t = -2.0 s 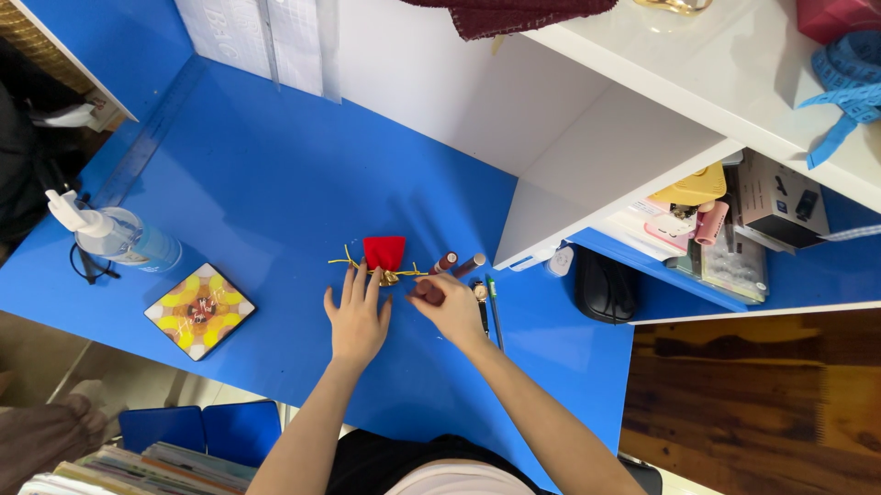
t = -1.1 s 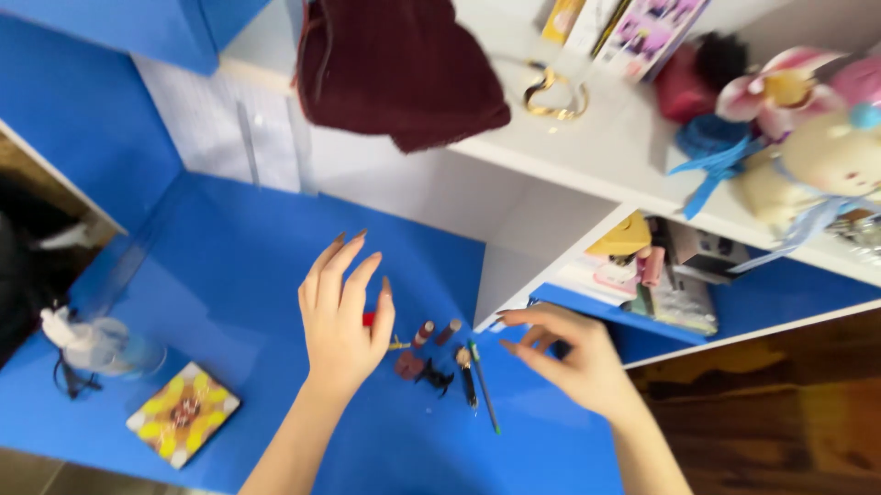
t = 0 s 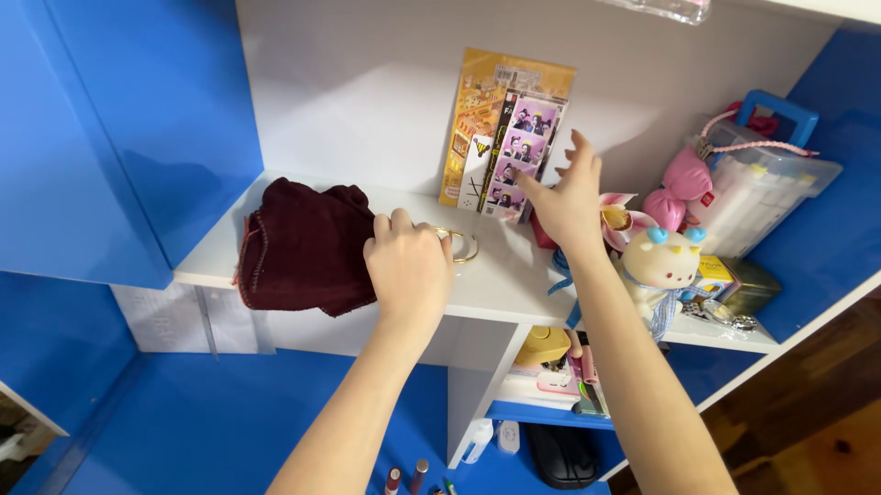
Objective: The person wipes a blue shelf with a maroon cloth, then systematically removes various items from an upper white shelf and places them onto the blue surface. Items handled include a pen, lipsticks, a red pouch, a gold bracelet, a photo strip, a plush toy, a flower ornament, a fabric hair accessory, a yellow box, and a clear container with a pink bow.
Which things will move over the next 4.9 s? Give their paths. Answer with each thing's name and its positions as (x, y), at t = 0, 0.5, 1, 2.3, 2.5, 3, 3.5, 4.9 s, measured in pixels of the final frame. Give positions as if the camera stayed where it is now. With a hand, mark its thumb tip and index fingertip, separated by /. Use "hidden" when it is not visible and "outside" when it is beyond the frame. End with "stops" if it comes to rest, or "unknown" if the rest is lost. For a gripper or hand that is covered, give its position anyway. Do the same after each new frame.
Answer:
gold bracelet: (456, 245) (464, 254) (463, 255) (464, 258) (455, 285) (474, 468) outside outside
photo strip and sticker packets: (507, 140) (505, 139) (500, 138) (528, 161) (558, 201) (685, 451) outside outside
left hand: (443, 245)/(425, 248) (433, 242)/(425, 246) (433, 239)/(426, 247) (430, 237)/(425, 254) (421, 260)/(419, 280) (437, 431)/(435, 444) outside outside
right hand: (516, 176)/(575, 136) (507, 165)/(557, 149) (505, 166)/(536, 162) (532, 205)/(550, 189) (572, 257)/(588, 240) (631, 457)/(660, 437) outside outside

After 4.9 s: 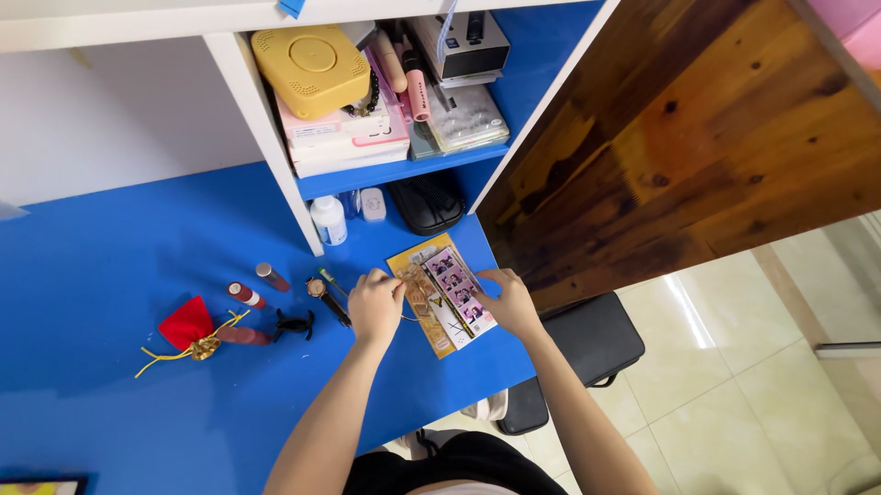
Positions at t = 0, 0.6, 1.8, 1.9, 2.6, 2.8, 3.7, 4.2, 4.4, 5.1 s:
gold bracelet: (410, 302) (403, 305) hidden hidden hidden (371, 315) stops
photo strip and sticker packets: (445, 293) (446, 293) (365, 299) stops
cream plush toy with blue horns: outside outside outside outside outside outside outside outside outside (389, 215)
rolled blue ribbon: outside outside outside outside outside outside outside outside outside (187, 270)
left hand: (402, 285)/(399, 287) (402, 281)/(394, 282) outside outside outside outside outside outside outside (274, 256)/(255, 271)
right hand: (476, 295)/(477, 274) (464, 282)/(462, 264) outside outside outside outside outside outside outside (380, 233)/(419, 158)

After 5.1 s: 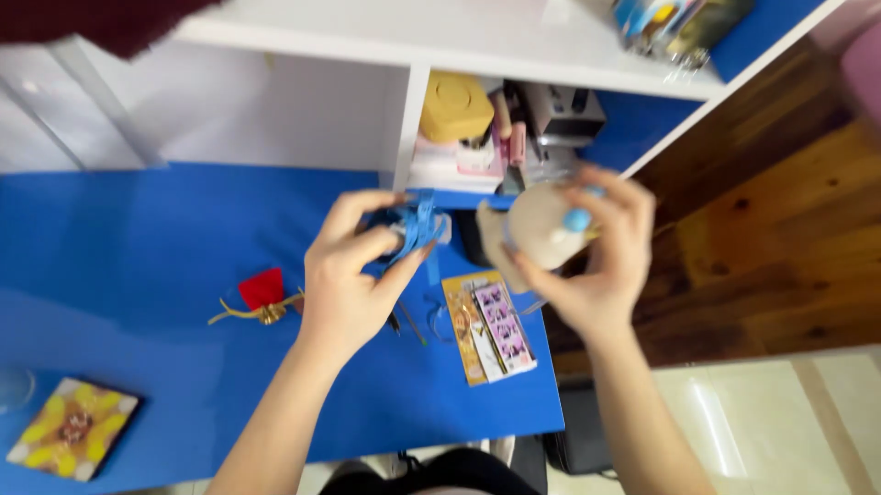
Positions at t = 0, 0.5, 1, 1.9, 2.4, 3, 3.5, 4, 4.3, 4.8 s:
cream plush toy with blue horns: (542, 228) (462, 288) (425, 275) (416, 283) stops
rolled blue ribbon: (410, 228) (394, 348) (387, 359) (378, 363) stops
left hand: (427, 241)/(407, 250) (400, 359)/(393, 365) (395, 368)/(387, 364) (396, 307)/(385, 316) (437, 188)/(424, 196) outside outside outside outside (460, 2)/outside
right hand: (512, 245)/(568, 193) (442, 300)/(462, 265) (411, 287)/(424, 257) (404, 302)/(412, 265) (478, 245)/(480, 227) (646, 8)/(646, 10) outside outside outside outside

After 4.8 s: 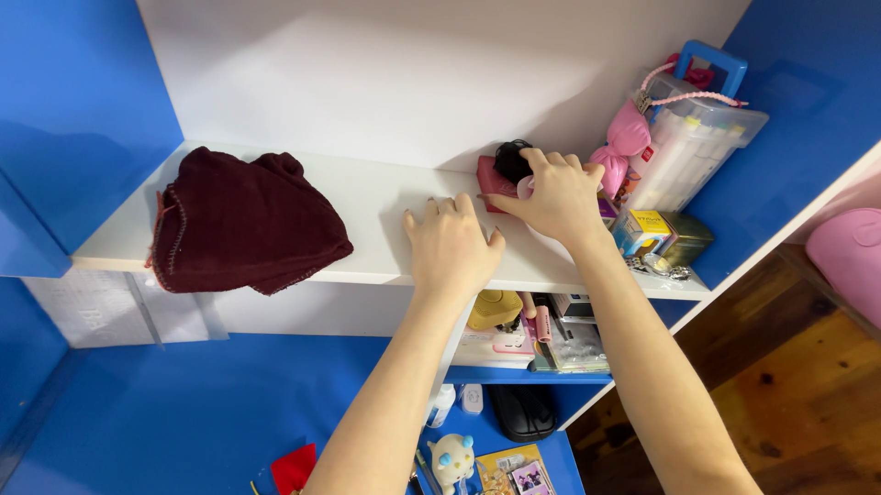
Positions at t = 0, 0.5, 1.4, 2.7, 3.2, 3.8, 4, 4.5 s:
pink flower hair clip: (527, 188) (517, 192) (523, 199) (552, 219) (566, 238) (490, 447) outside outside
red box with black hair net: (501, 175) (484, 180) (475, 195) (473, 218) (464, 245) (324, 493) outside outside
left hand: (492, 234)/(465, 218) (502, 241)/(457, 181) (503, 245)/(444, 165) (506, 269)/(432, 184) (477, 306)/(417, 212) outside/(268, 457) outside outside
right hand: (493, 202)/(524, 155) (475, 210)/(505, 154) (491, 225)/(493, 182) (534, 233)/(523, 190) (535, 254)/(529, 214) (453, 486)/(428, 453) outside outside

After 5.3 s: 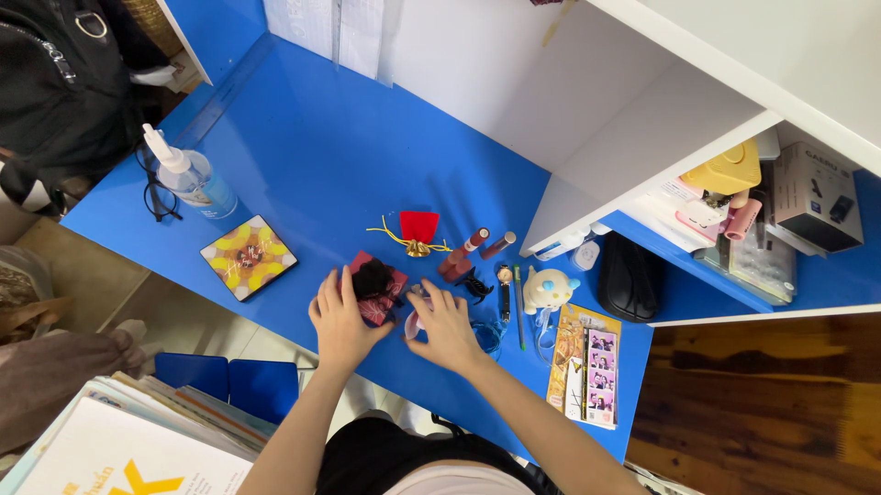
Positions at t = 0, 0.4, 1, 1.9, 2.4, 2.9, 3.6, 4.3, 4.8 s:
left hand: (390, 326)/(346, 268) (376, 326)/(328, 267) (734, 181)/(751, 138) outside outside outside outside outside (850, 34)/(850, 11)
right hand: (408, 338)/(408, 293) (408, 346)/(416, 301) (808, 243)/(789, 237) outside outside outside outside outside (876, 89)/outside

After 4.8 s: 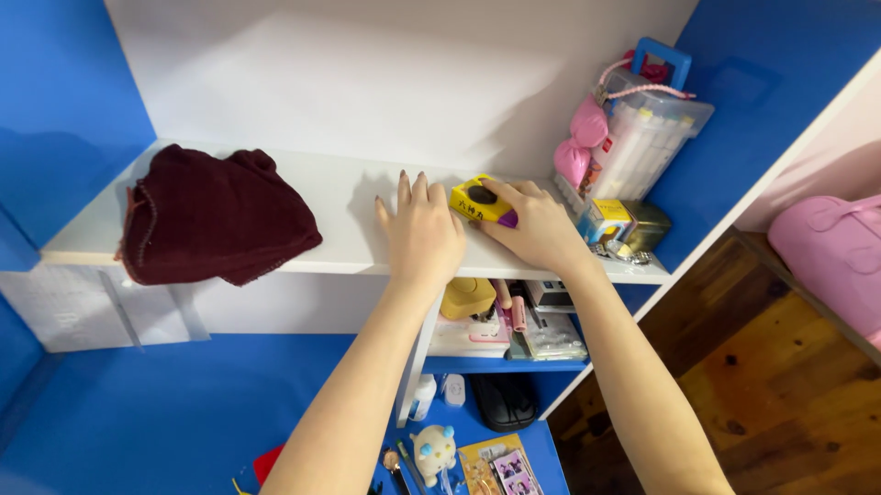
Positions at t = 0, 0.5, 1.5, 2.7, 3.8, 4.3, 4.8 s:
yellow and purple box: (485, 202) (514, 229) outside outside hidden hidden hidden
right hand: (483, 228)/(483, 182) (506, 258)/(511, 203) outside outside (630, 252)/(646, 221) (616, 265)/(626, 242) (601, 261)/(623, 250)

